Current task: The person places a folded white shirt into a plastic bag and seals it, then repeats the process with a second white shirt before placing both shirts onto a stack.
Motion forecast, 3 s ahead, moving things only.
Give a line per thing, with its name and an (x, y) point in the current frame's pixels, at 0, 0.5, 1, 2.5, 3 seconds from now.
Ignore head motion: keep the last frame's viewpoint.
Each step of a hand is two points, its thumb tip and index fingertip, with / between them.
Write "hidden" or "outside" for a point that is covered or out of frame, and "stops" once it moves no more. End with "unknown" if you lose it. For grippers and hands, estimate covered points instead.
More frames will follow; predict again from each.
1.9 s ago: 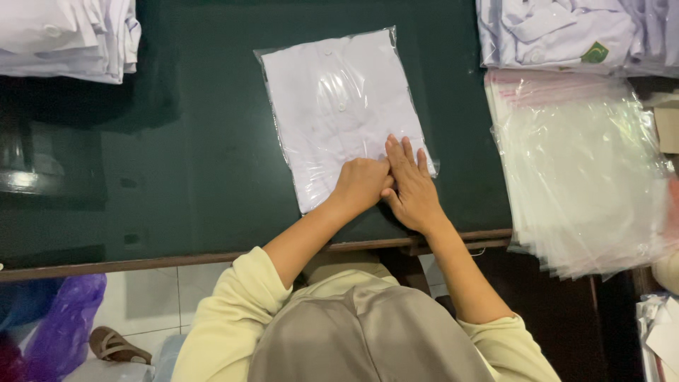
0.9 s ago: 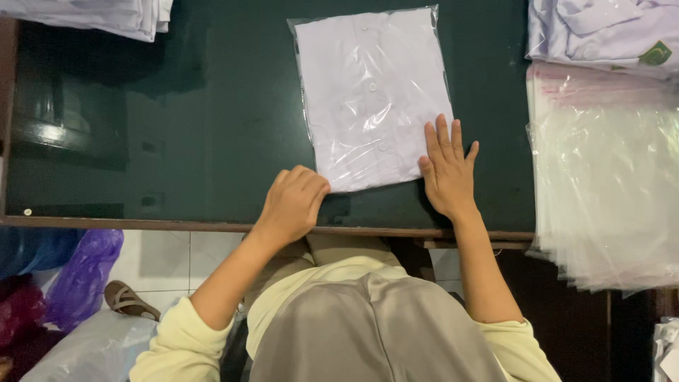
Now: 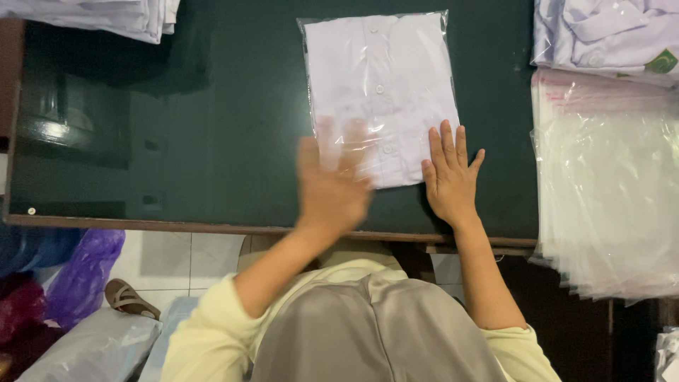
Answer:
white shirt packed in clear bag: (382, 101) (387, 95) (381, 99) (385, 245) (362, 158)
left hand: (362, 176)/(363, 138) (391, 168)/(399, 135) (354, 180)/(372, 154) (324, 215)/(291, 243) (345, 56)/(335, 71)
right hand: (426, 166)/(432, 136) (384, 183)/(383, 149) (422, 167)/(420, 135) (484, 254)/(454, 268) (445, 93)/(439, 120)

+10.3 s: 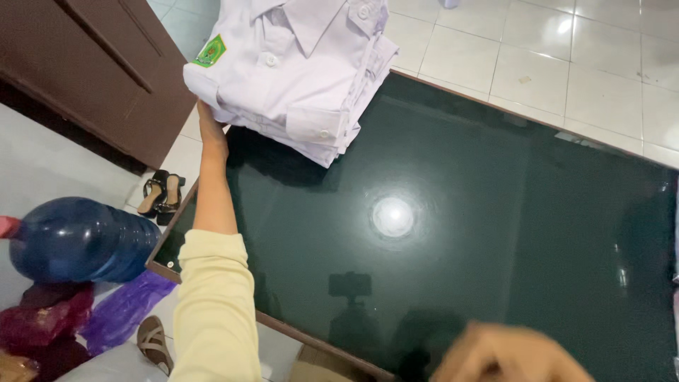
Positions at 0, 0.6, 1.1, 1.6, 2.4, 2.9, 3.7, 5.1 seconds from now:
stack of folded white shirts: (297, 80) (291, 79) (281, 87) (238, 148) (252, 195) stops
folded white shirt with green badge: (284, 53) (274, 57) (270, 64) (220, 135) (340, 272) (340, 272) (376, 348) (508, 320)
left hand: (199, 90)/(204, 84) (189, 84)/(210, 76) (188, 92)/(215, 88) (112, 185)/(138, 158) unknown
right hand: (454, 372)/(444, 371) (357, 68)/(358, 75) (323, 102)/(340, 91) (279, 195)/(310, 167) (480, 378)/(466, 353) outside (425, 334)/(410, 314) (587, 324)/(592, 326)

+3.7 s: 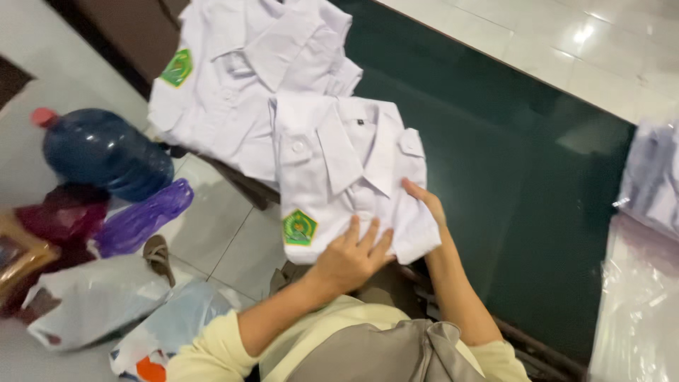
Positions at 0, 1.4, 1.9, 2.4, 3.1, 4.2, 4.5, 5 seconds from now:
folded white shirt with green badge: (352, 178) (463, 207) (461, 207) (461, 196) (453, 197) (463, 197) (463, 198) (454, 194)
left hand: (392, 258)/(392, 238) (404, 216)/(394, 213) (421, 172)/(401, 178) (400, 154)/(400, 169) (421, 170)/(405, 173) (418, 160)/(400, 165) (424, 167)/(407, 162) (403, 155)/(407, 150)
right hand: (393, 198)/(383, 190) (527, 220)/(532, 227) (521, 199)/(522, 201) (528, 177)/(522, 180) (507, 179)/(514, 186) (523, 176)/(520, 180) (526, 174)/(517, 175) (519, 176)/(513, 178)

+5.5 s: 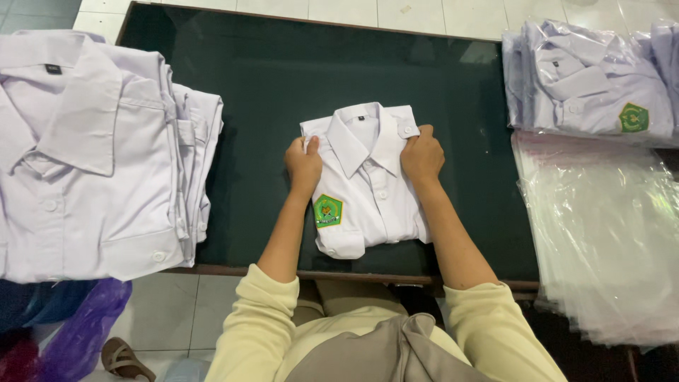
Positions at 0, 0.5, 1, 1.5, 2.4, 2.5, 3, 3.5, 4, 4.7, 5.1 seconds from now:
folded white shirt with green badge: (366, 180) (369, 179) (369, 180) (368, 181) (377, 178) (377, 175) (374, 179) (375, 176) (372, 178) (371, 175) (377, 165)
left hand: (317, 142)/(312, 144) (317, 145)/(313, 130) (316, 143)/(305, 124) (331, 152)/(325, 129) (330, 148)/(325, 126) (326, 147)/(321, 126) (336, 252)/(317, 244) (332, 241)/(325, 235) (327, 234)/(315, 231) (349, 227)/(344, 198) (359, 221)/(353, 190)
right hand: (418, 143)/(420, 140) (420, 147)/(425, 135) (395, 136)/(401, 118) (400, 135)/(409, 113) (313, 272)/(309, 232) (327, 269)/(322, 229) (437, 230)/(448, 229) (437, 229)/(447, 231) (444, 223)/(448, 231) (408, 218)/(422, 193) (429, 202)/(436, 181)

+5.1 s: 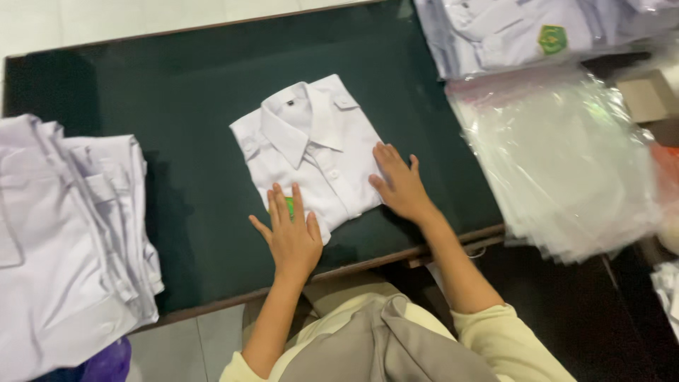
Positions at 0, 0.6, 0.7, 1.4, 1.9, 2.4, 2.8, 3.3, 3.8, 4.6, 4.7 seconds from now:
folded white shirt with green badge: (315, 159) (321, 161) (319, 160) (322, 165) (322, 165) (322, 165) (322, 165) (322, 165) (322, 165) (329, 160) (347, 167)
clear plastic bag: (552, 159) (559, 166) (556, 160) (422, 134) (321, 201) (316, 202) (305, 208) (295, 216) (280, 219) (249, 217) (252, 214)
left hand: (312, 222)/(297, 193) (324, 231)/(315, 201) (326, 233)/(317, 204) (291, 236)/(297, 212) (271, 234)/(272, 231) (255, 243)/(259, 237) (251, 246)/(218, 230) (386, 271)/(362, 229) (322, 249)/(326, 248) (337, 274)/(340, 229) (333, 271)/(336, 227)
right hand: (377, 181)/(380, 157) (546, 172)/(552, 175) (556, 168)/(556, 167) (448, 176)/(442, 183) (334, 266)/(339, 255) (407, 195)/(423, 181) (398, 220)/(397, 218) (364, 260)/(380, 255) (361, 235)/(366, 262) (388, 179)/(405, 167) (404, 185)/(419, 176)

